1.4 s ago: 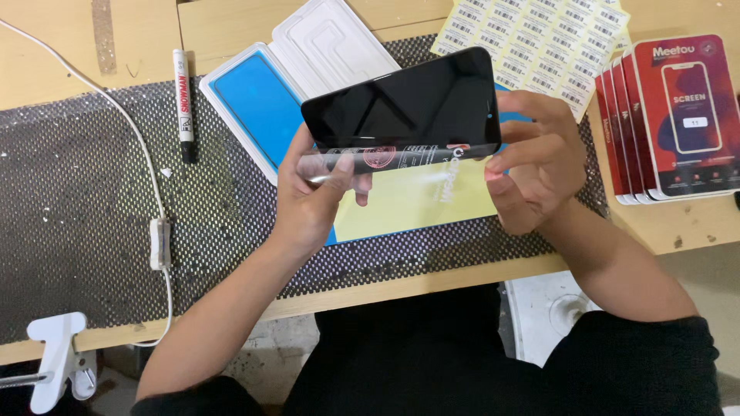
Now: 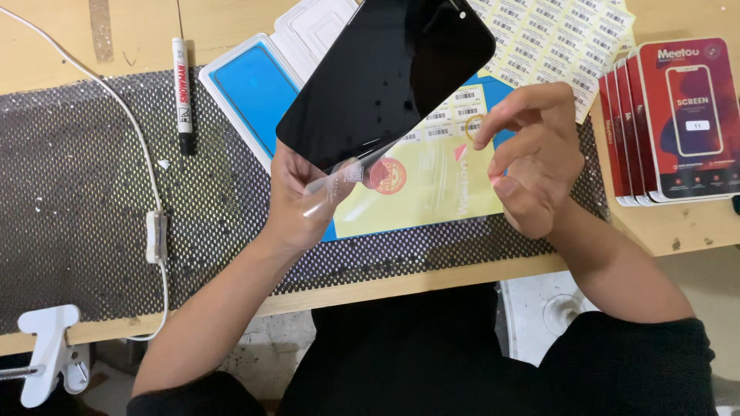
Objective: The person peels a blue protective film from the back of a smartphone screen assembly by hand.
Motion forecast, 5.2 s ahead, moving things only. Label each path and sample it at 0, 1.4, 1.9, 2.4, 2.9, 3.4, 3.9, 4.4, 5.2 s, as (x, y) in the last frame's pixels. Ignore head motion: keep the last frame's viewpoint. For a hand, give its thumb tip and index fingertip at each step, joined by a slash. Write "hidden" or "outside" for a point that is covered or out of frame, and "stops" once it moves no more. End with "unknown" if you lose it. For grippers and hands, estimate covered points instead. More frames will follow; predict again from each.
black smartphone screen assembly: (386, 81) (429, 165) (433, 166) (429, 178) (431, 181) (412, 117) (406, 95) (409, 99) (412, 105)
clear Meetoo-printed film with orange tab: (402, 176) (436, 155) (436, 173) (433, 186) (436, 188) (421, 129) (437, 140) (433, 148) (433, 127)
left hand: (356, 165)/(321, 96) (360, 149)/(396, 157) (354, 147)/(388, 159) (359, 148)/(380, 163) (364, 153)/(383, 166) (336, 129)/(372, 129) (380, 179)/(376, 133) (381, 183)/(366, 117) (390, 172)/(393, 138)
right hand: (504, 171)/(494, 170) (534, 108)/(523, 117) (537, 150)/(531, 148) (519, 171)/(513, 166) (514, 173)/(507, 171) (520, 115)/(514, 113) (536, 112)/(539, 95) (548, 108)/(543, 101) (532, 79)/(524, 94)

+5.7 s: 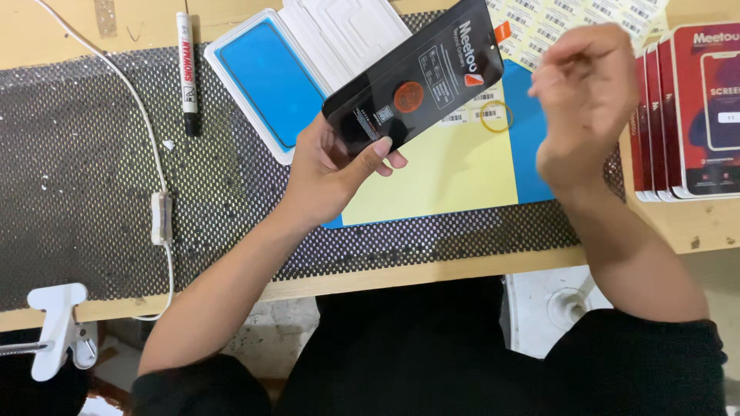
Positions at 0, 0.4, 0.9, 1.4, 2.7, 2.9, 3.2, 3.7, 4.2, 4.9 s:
black smartphone screen assembly: (416, 83) (413, 82) (413, 82) (420, 87) (429, 171) (429, 172) (431, 174) (442, 171) (417, 136) (415, 133)
clear Meetoo-printed film with orange tab: (421, 86) (419, 86) (418, 84) (424, 92) (429, 171) (429, 172) (431, 174) (442, 171) (417, 136) (415, 133)
left hand: (387, 143)/(379, 105) (387, 144)/(383, 118) (385, 142)/(382, 116) (390, 151)/(386, 115) (422, 175)/(417, 183) (417, 171)/(416, 187) (412, 169)/(421, 193) (409, 177)/(424, 193) (385, 142)/(411, 140) (382, 139)/(412, 139)
right hand: (549, 66)/(550, 61) (424, 174)/(399, 141) (436, 150)/(414, 115) (488, 98)/(487, 38) (437, 152)/(443, 138) (433, 150)/(439, 137) (434, 152)/(443, 138) (455, 140)/(458, 130) (435, 150)/(427, 132) (442, 152)/(429, 133)

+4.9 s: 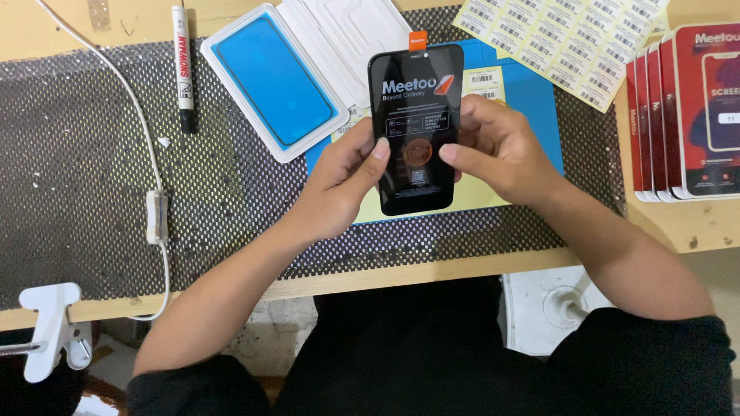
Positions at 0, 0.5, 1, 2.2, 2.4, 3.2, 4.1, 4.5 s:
black smartphone screen assembly: (416, 131) (421, 135) (426, 138) (444, 111) (437, 113) (440, 119) (420, 155) (413, 167)
clear Meetoo-printed film with orange tab: (416, 131) (421, 135) (426, 138) (444, 111) (437, 113) (440, 119) (420, 155) (413, 167)
left hand: (383, 137)/(413, 137) (401, 168)/(426, 135) (405, 197)/(426, 135) (410, 171)/(429, 169) (412, 182)/(435, 160) (400, 180)/(401, 119) (384, 155)/(396, 153) (379, 153)/(396, 173)
right hand: (443, 151)/(430, 131) (441, 153)/(434, 131) (446, 156)/(439, 135) (458, 134)/(464, 114) (455, 133)/(459, 115) (457, 140)/(463, 121) (440, 171)/(436, 150) (434, 179)/(428, 160)

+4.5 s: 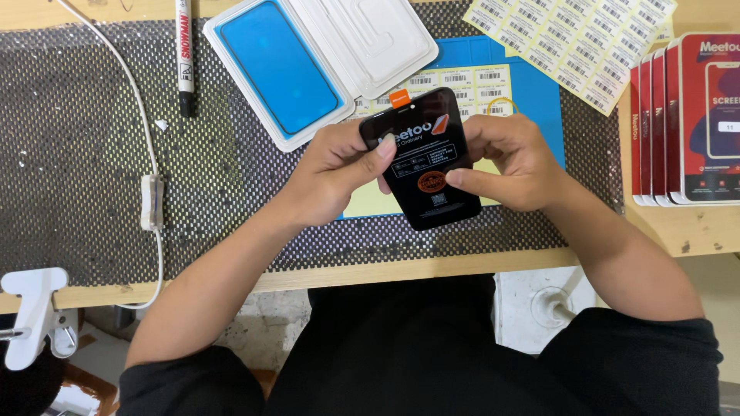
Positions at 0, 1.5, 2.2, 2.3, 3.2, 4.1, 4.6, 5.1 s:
black smartphone screen assembly: (423, 161) (432, 154) (426, 196) (426, 210) (442, 146) (446, 141) stops
clear Meetoo-printed film with orange tab: (423, 161) (432, 154) (426, 196) (426, 208) hidden hidden hidden hidden
left hand: (391, 144)/(407, 166) (416, 151)/(429, 160) (413, 162)/(426, 189) (422, 179)/(445, 191) (431, 174)/(430, 122) (446, 215)/(434, 130) (445, 217)/(433, 135) (444, 217)/(432, 138)
right hand: (443, 174)/(438, 154) (466, 137)/(472, 136) (476, 154)/(469, 95) (470, 185)/(471, 160) (471, 123)/(492, 57) (470, 114)/(491, 85) (472, 113)/(490, 93) (482, 115)/(496, 99)

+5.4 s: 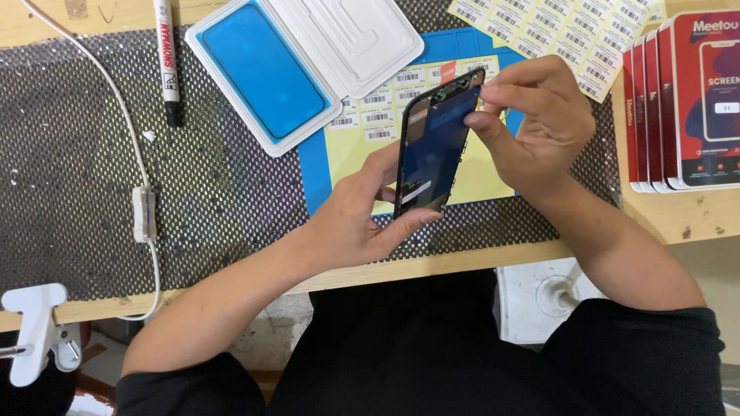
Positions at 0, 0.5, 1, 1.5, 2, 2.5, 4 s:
left hand: (430, 219)/(416, 142) (432, 220)/(418, 145) (431, 211)/(422, 141) (428, 207)/(415, 139) (427, 209)/(416, 140) (427, 211)/(417, 147) (425, 201)/(414, 143)
right hand: (471, 113)/(485, 98) (477, 116)/(489, 98) (474, 103)/(486, 99) (477, 101)/(490, 81) (474, 102)/(486, 87) (478, 104)/(490, 96) (476, 138)/(484, 131)

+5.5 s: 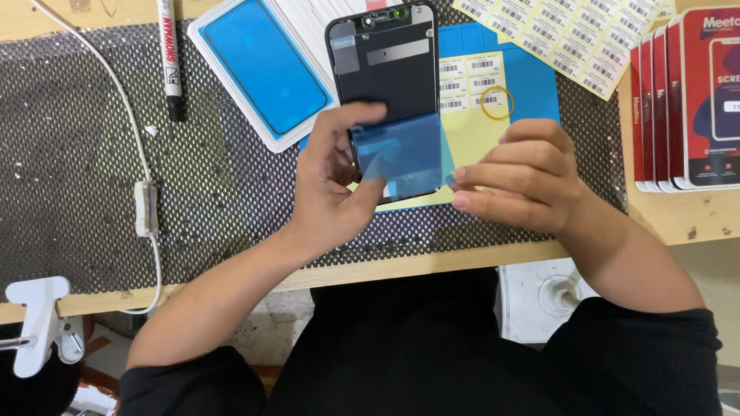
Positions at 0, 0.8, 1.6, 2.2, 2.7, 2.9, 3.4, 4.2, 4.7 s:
black smartphone screen assembly: (390, 104) (312, 69) (289, 79) (292, 77) (305, 78) (295, 78) (308, 76) (424, 137) (435, 151)
blue protective film: (402, 155) (321, 96) (312, 105) (317, 107) (333, 112) (323, 108) (335, 104) (435, 178) (449, 189)
small white barcode sticker: hidden hidden hidden hidden hidden hidden hidden (477, 133) (444, 143)
left hand: (379, 164)/(377, 115) (322, 113)/(288, 95) (299, 126)/(280, 104) (301, 129)/(285, 106) (312, 137)/(297, 109) (303, 130)/(293, 105) (319, 126)/(301, 103) (404, 177)/(421, 160) (415, 191)/(436, 173)
right hand: (466, 195)/(457, 192) (414, 133)/(414, 128) (398, 125)/(404, 129) (394, 123)/(407, 127) (385, 126)/(401, 130) (381, 128)/(397, 130) (410, 116)/(425, 126) (481, 125)/(467, 86) (445, 144)/(460, 101)

